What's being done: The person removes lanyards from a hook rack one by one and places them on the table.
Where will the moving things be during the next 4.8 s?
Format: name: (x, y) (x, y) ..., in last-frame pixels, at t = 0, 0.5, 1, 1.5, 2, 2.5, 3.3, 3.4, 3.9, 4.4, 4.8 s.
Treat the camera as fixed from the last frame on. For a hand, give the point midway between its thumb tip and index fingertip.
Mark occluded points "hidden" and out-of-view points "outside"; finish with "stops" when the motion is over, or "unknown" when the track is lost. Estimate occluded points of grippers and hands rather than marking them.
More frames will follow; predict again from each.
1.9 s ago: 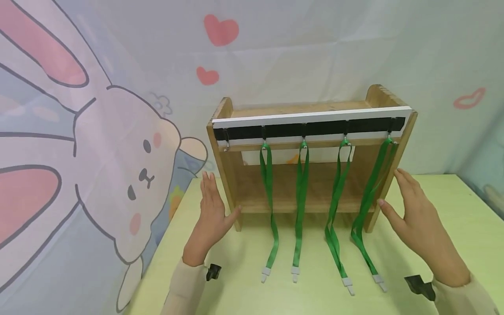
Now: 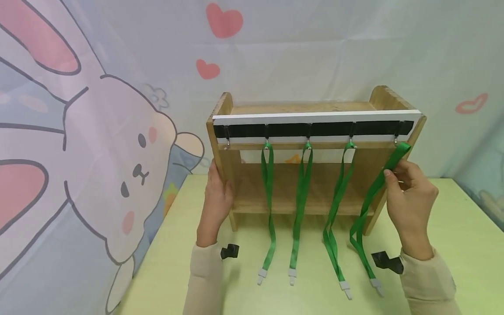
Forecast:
green lanyard: (365, 210) (369, 219) (376, 237) (375, 247) (367, 256) (361, 260) (358, 262) stops
right hand: (378, 166) (380, 180) (382, 194) (373, 204) (362, 224) (355, 240) (356, 249) (355, 250) (357, 242) (362, 220) (361, 202)

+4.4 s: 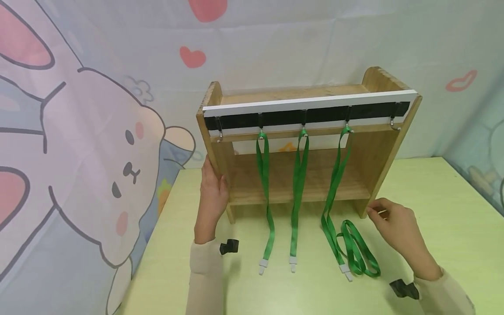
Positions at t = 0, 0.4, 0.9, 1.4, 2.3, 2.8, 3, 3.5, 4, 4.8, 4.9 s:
green lanyard: (329, 201) (329, 201) (329, 201) (329, 201) (329, 200) (332, 201) (333, 202) (328, 209) (327, 217) (331, 233) (330, 234)
right hand: (359, 206) (358, 188) (351, 166) (340, 157) (334, 155) (339, 158) (340, 158) (337, 172) (334, 187) (326, 208) (325, 211)

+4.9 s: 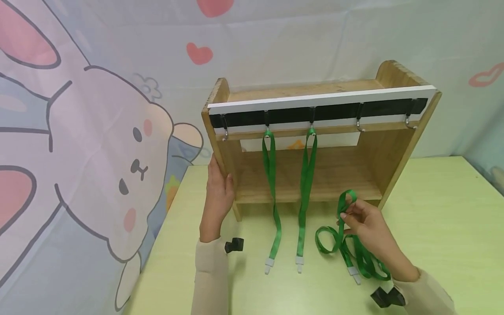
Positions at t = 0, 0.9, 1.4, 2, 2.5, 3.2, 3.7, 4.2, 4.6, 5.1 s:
green lanyard: (338, 235) (336, 243) (333, 245) (334, 245) (326, 251) stops
right hand: (333, 212) (331, 229) (328, 234) (326, 234) (330, 232) (330, 215) (321, 195) (319, 175) (312, 164) (301, 161)

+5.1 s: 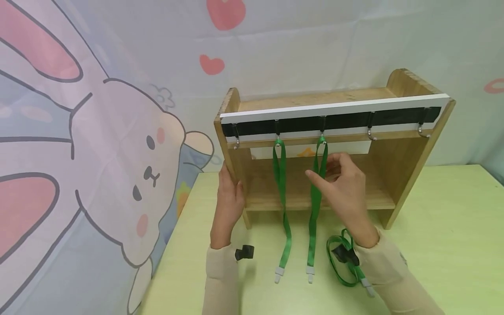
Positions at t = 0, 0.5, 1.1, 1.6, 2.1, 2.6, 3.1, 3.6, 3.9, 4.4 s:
green lanyard: (315, 207) (316, 206) (319, 207) (317, 211) (316, 217) (314, 223) (309, 229) (308, 239) (308, 242) (310, 246)
right hand: (311, 168) (315, 165) (319, 163) (316, 170) (317, 182) (313, 195) (304, 209) (301, 223) (302, 227) (305, 233)

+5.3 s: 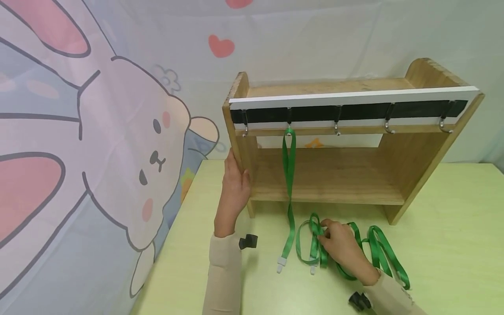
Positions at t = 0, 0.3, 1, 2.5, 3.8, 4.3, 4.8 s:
green lanyard: (290, 199) (290, 199) (290, 199) (290, 199) (289, 198) (287, 206) (290, 221)
right hand: (313, 227) (315, 226) (316, 210) (297, 160) (283, 157) (278, 177) (281, 191)

